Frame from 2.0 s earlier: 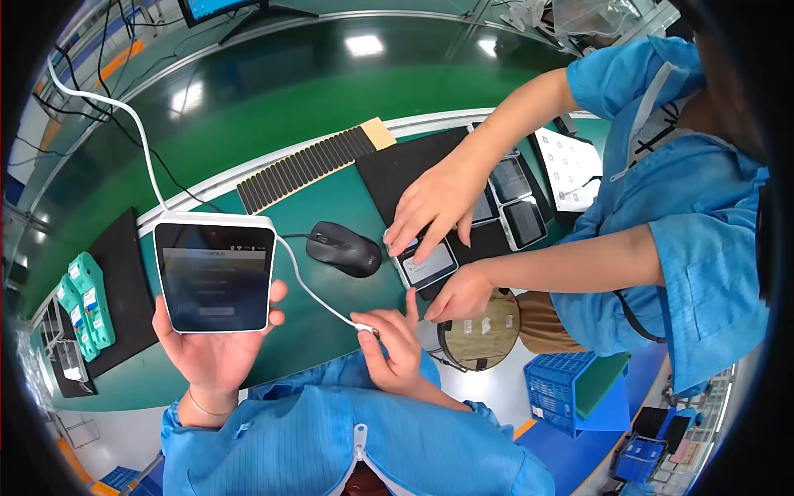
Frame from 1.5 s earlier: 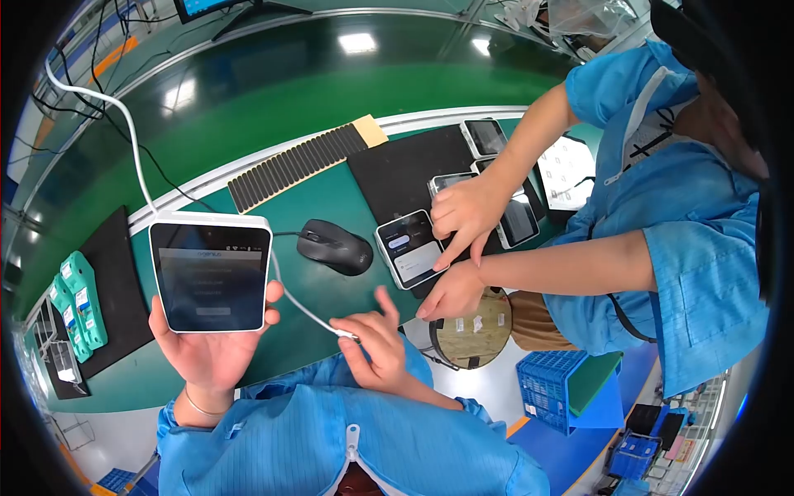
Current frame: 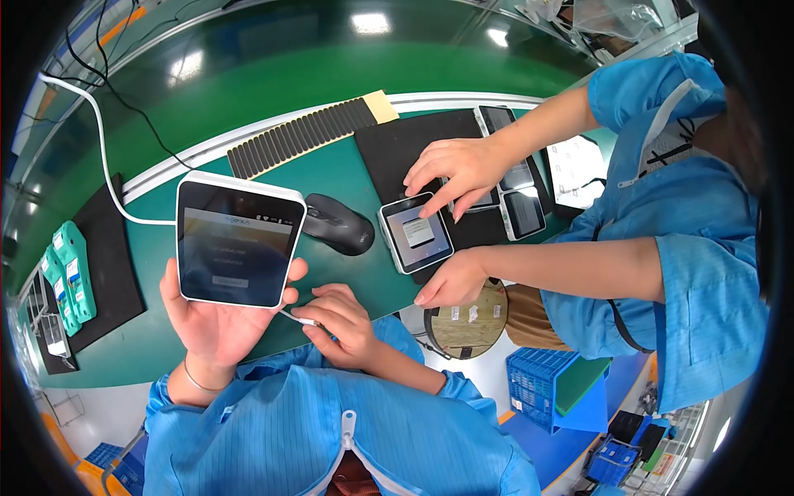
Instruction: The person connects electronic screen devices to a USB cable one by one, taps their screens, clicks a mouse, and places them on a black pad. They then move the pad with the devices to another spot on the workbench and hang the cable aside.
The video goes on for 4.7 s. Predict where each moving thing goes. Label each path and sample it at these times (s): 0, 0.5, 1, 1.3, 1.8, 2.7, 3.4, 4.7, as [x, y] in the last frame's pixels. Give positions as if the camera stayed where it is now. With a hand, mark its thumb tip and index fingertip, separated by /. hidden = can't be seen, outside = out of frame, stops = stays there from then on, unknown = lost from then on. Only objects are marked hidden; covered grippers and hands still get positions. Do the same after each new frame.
white square touchscreen device: [238, 241] [252, 238] [255, 237] [257, 236] [259, 235] [39, 347] [49, 364] hidden
white USB cable: [112, 192] [112, 193] [114, 196] [115, 198] [118, 198] [142, 76] [145, 34] [187, 250]
left hand: [169, 258]/[245, 210] [179, 250]/[257, 210] [183, 248]/[262, 212] [184, 247]/[264, 213] [191, 241]/[272, 212] unknown

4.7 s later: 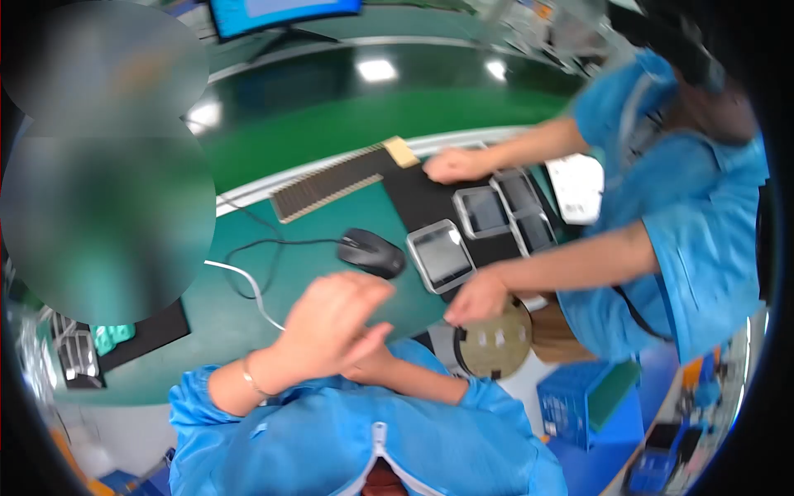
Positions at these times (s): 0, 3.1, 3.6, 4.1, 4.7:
white USB cable: [242, 273] hidden hidden [154, 92] [230, 172]

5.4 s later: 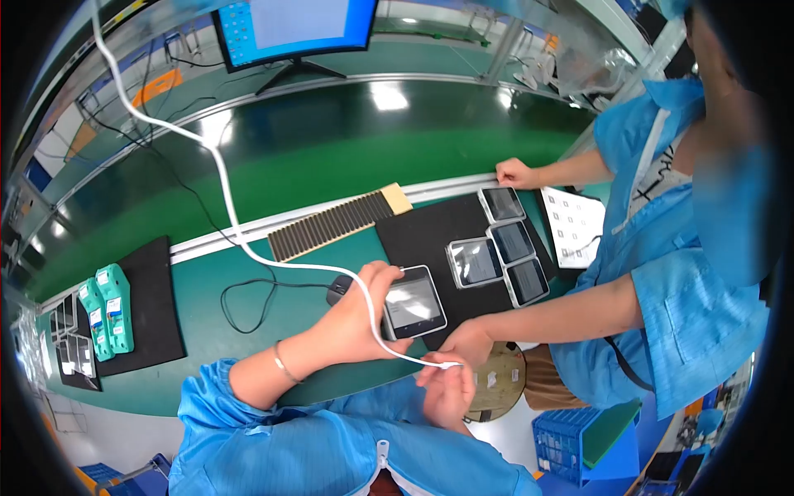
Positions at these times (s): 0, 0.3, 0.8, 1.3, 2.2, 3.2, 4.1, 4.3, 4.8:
white square touchscreen device: [412, 303] [330, 334] [270, 340] [162, 286] [190, 306] [187, 310] [195, 305] [198, 305] [205, 302]
white USB cable: [230, 205] [279, 147] [170, 163] [175, 178] [190, 206] [193, 201] [179, 217] [178, 210] [174, 189]
left hand: [401, 337]/[400, 271] [314, 374]/[304, 289] [215, 367]/[267, 288] [134, 287]/[149, 247] [157, 303]/[171, 262] [156, 311]/[168, 272] [161, 306]/[173, 267] [165, 300]/[180, 264] [172, 293]/[189, 262]
right hand: [453, 370]/[434, 356] [444, 301]/[437, 275] [332, 290]/[322, 265] [286, 338]/[282, 317] [232, 349]/[228, 356] [232, 341]/[227, 352] [260, 356]/[258, 342] [325, 333]/[318, 311] [343, 333]/[328, 306]

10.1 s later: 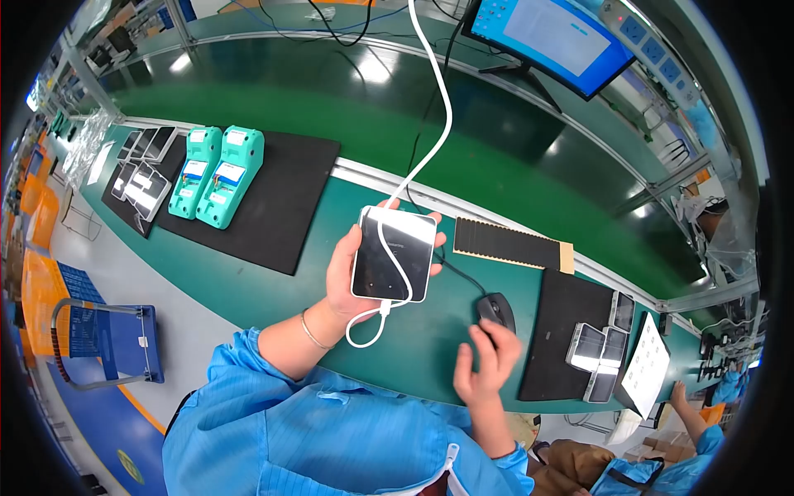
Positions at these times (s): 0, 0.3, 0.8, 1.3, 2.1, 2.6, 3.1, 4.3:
white square touchscreen device: [393, 254] [391, 257] [390, 261] [388, 252] [398, 289] [410, 304] [396, 263] [416, 268]
white USB cable: [437, 149] [440, 145] [461, 148] [397, 111] [451, 145] [431, 144] [383, 135] [353, 169]
left hand: [355, 220]/[399, 196] [347, 225]/[395, 195] [345, 239]/[390, 198] [355, 229]/[397, 191] [411, 300]/[407, 233] [370, 284]/[424, 245] [355, 236]/[415, 202] [421, 274]/[401, 203]
right hand: [463, 346]/[471, 329] [386, 336]/[396, 306] [384, 314]/[385, 301] [397, 295]/[385, 292] [430, 284]/[423, 286] [413, 291]/[410, 292] [414, 312]/[390, 307] [389, 295]/[375, 297]

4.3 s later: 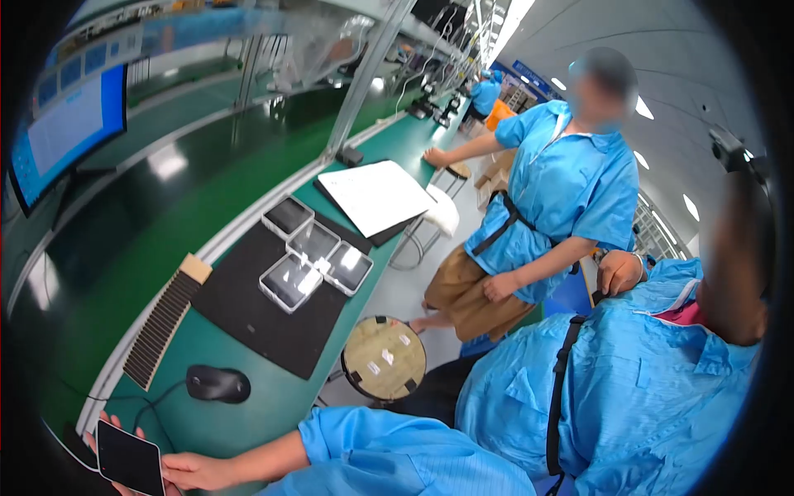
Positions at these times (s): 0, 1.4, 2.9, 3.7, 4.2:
left hand: [129, 464]/[88, 442] [116, 453]/[94, 433] [135, 447]/[109, 432] unknown
right hand: [161, 474]/[165, 483] [357, 295]/[336, 326] [437, 219]/[548, 169] outside outside

